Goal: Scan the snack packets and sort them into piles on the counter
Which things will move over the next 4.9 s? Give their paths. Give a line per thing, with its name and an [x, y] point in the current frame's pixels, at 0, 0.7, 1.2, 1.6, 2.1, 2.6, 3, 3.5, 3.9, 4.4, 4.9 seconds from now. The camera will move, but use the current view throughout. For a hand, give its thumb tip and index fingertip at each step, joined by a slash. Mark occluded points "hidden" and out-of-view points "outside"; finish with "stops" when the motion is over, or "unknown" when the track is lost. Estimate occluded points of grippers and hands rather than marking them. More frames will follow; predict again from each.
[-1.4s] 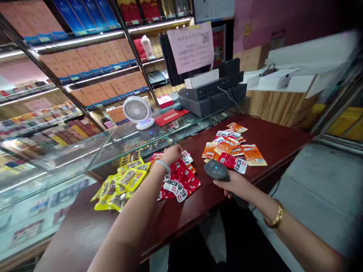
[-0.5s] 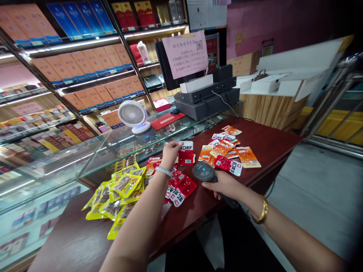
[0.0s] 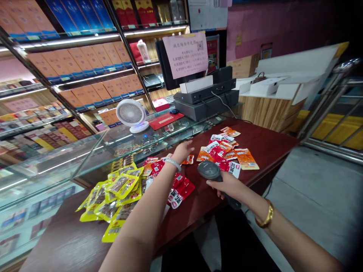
handheld barcode scanner: [213, 175] [212, 173] [215, 175] [207, 178] [201, 177] [211, 172] [213, 176] [212, 176] [204, 166] [212, 174] [207, 183]
orange snack packet: [188, 159] [196, 150] [218, 152] [218, 152] [218, 152] [218, 152] [218, 152] [218, 152] [218, 152] hidden hidden
orange snack packet: hidden hidden [206, 150] [197, 150] stops
red and white snack packet: hidden hidden hidden [165, 172] [181, 156] [204, 153] [204, 153] [204, 153] [204, 153] hidden hidden
magenta snack packet: hidden hidden [176, 163] [176, 163] [176, 163] [176, 163] [175, 163] [178, 162] [187, 153] [210, 152] [210, 152]
red and white snack packet: hidden hidden hidden hidden hidden hidden hidden hidden [178, 177] [178, 177] [183, 168]
left hand: [195, 150]/[194, 145] [194, 151]/[190, 148] [185, 149]/[184, 143] [167, 169]/[163, 162] [184, 151]/[181, 151] [189, 148]/[187, 143] [173, 155]/[169, 151] [176, 154]/[174, 155] [184, 148]/[183, 150] unknown
right hand: [207, 182]/[210, 182] [205, 181]/[210, 182] [208, 183]/[213, 182] [200, 187]/[204, 185] [195, 186]/[197, 182] [204, 180]/[208, 180] [207, 183]/[211, 181] [206, 184]/[209, 182] [197, 173]/[200, 173] [205, 184]/[209, 182] [201, 193]/[204, 189]

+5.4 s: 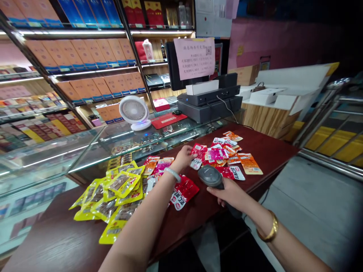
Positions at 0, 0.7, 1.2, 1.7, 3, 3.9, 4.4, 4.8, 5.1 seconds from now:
handheld barcode scanner: [214, 181] [207, 193] [203, 188] [212, 186] stops
red and white snack packet: [198, 156] [209, 155] [209, 155] hidden hidden hidden hidden hidden hidden
red and white snack packet: hidden [175, 183] [182, 177] [206, 150] [204, 141] stops
red and white snack packet: hidden hidden hidden [187, 181] [188, 174] [194, 167] stops
red and white snack packet: hidden [184, 195] [184, 195] [184, 195] [184, 195] [184, 185] [188, 174] [209, 175] [209, 175]
left hand: [196, 156]/[193, 149] [175, 188]/[167, 183] [178, 183]/[173, 174] [200, 153]/[195, 148] [185, 182]/[179, 174] [189, 188]/[182, 180] [189, 178]/[182, 171] [182, 176]/[183, 164] [179, 187]/[174, 174]
right hand: [206, 189]/[210, 186] [201, 204]/[202, 200] [198, 200]/[201, 199] [206, 196]/[209, 194] [200, 192]/[204, 196] [201, 192]/[206, 199] [201, 194]/[206, 201] [201, 193]/[203, 196] [201, 194]/[205, 197]

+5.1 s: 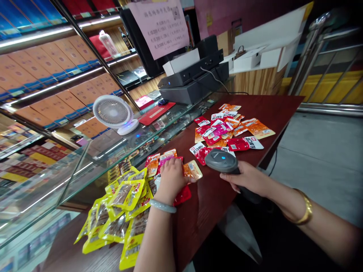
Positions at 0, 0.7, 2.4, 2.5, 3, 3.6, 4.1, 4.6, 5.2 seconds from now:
handheld barcode scanner: [225, 164] [223, 168] [225, 165] [226, 165] [226, 166] [225, 166] [220, 170] [225, 166] [225, 168]
orange snack packet: [192, 172] [192, 155] [196, 147] [196, 147] [196, 147] [196, 147] [196, 147] hidden hidden
magenta snack packet: [167, 158] [167, 158] hidden [204, 167] stops
red and white snack packet: hidden hidden [163, 178] [163, 178] [170, 171] [171, 168] [185, 163] [194, 150] [206, 150]
red and white snack packet: hidden hidden hidden hidden [181, 190] [181, 190] [181, 190] [181, 190] [192, 193]
left hand: [191, 177]/[181, 165] [193, 161]/[189, 149] unknown
right hand: [219, 176]/[223, 178] [219, 181]/[226, 183] [219, 177]/[227, 183] [219, 177]/[228, 184] [219, 178]/[229, 185] [219, 179]/[228, 184] [215, 185]/[220, 183] [219, 179]/[226, 183] [221, 183]/[227, 185]

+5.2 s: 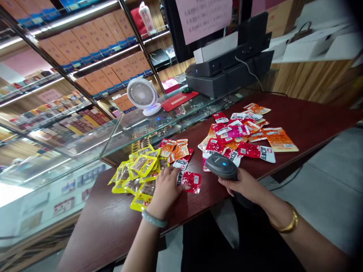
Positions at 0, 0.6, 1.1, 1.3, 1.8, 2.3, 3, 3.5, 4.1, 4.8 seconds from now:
handheld barcode scanner: [225, 169] [222, 172] [223, 172] [223, 174] [224, 182] [223, 176] [227, 174] [215, 161] [222, 161] [212, 157]
red and white snack packet: [188, 181] [194, 166] [230, 157] [230, 157] [230, 157] [230, 157] [230, 157] hidden hidden hidden
red and white snack packet: [185, 185] [185, 185] [185, 185] [181, 184] [185, 173] [193, 167] [223, 135] stops
orange snack packet: [180, 152] [180, 152] [180, 152] [180, 152] [180, 152] [180, 152] [180, 152] [189, 154] [203, 140] [203, 140]
left hand: [184, 183]/[180, 171] [188, 172]/[183, 166] [189, 164]/[187, 152] [178, 188]/[173, 183] [185, 181]/[178, 173] [189, 176]/[185, 166] [178, 160]/[172, 154] [188, 163]/[182, 154] [189, 153]/[180, 150] [190, 163]/[182, 156]
right hand: [217, 181]/[222, 183] [216, 186]/[217, 182] [215, 185]/[218, 182] [217, 189]/[219, 185] [221, 199]/[219, 191] [220, 193]/[216, 184] [222, 190]/[226, 185] [209, 175]/[210, 170] [214, 172]/[219, 172] [205, 169]/[211, 168]

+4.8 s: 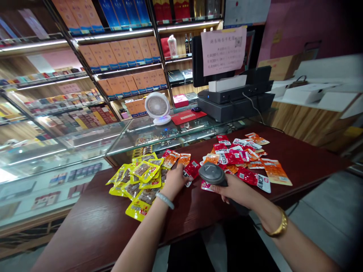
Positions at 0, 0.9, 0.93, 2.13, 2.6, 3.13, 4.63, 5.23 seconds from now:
handheld barcode scanner: [216, 176] [214, 170] [214, 170] [206, 173] [201, 174] [204, 174] [206, 164] [187, 163]
red and white snack packet: [191, 171] [227, 158] [227, 158] [227, 158] [227, 158] [227, 158] hidden hidden
orange snack packet: [184, 159] [191, 161] [192, 161] [196, 152] [196, 152] [196, 152] hidden hidden
orange snack packet: [171, 159] [171, 159] [171, 159] [177, 158] [185, 160] [192, 158] hidden hidden
red and white snack packet: [166, 154] [166, 154] [166, 154] [166, 154] [166, 154] [166, 154] [191, 159] [194, 168]
left hand: [192, 178]/[185, 169] [189, 168]/[184, 162] [189, 167]/[185, 163] [176, 165]/[171, 157] [178, 158]/[179, 160] [186, 156]/[186, 158] [190, 155]/[187, 155] [148, 166]/[140, 167]
right hand: [208, 186]/[212, 186] [208, 180]/[209, 178] [207, 180]/[209, 178] [201, 183]/[204, 181] [197, 186]/[198, 181] [201, 187]/[203, 182] [200, 174]/[202, 170] [182, 175]/[189, 173]

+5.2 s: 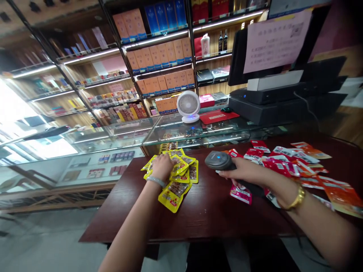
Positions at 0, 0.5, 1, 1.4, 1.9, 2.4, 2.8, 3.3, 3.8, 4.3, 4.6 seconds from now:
handheld barcode scanner: [222, 163] [199, 158] [219, 153] [231, 149] [231, 153] [230, 154] [228, 157] stops
yellow snack packet: [178, 165] [176, 168] [180, 163] [210, 156] [209, 160] [235, 152] stops
yellow snack packet: hidden hidden [180, 181] [180, 181] [192, 171] [204, 162] [201, 161] [201, 158] [217, 170] [220, 176] [220, 176]
left hand: [178, 159]/[170, 159] [177, 172]/[166, 167] [176, 163]/[170, 156] [204, 154]/[198, 152] [203, 157]/[198, 154] [206, 163]/[204, 152] [197, 161]/[192, 159] [195, 158]/[192, 156] [207, 160]/[206, 156] [184, 164]/[177, 162] [186, 166]/[178, 163]
right hand: [217, 174]/[223, 174] [195, 167]/[198, 166] [216, 163]/[218, 165] [228, 158]/[228, 159] [228, 164]/[228, 163] [227, 163]/[227, 164] [225, 165]/[226, 166] [225, 165]/[225, 166] [224, 166]/[222, 164] stops

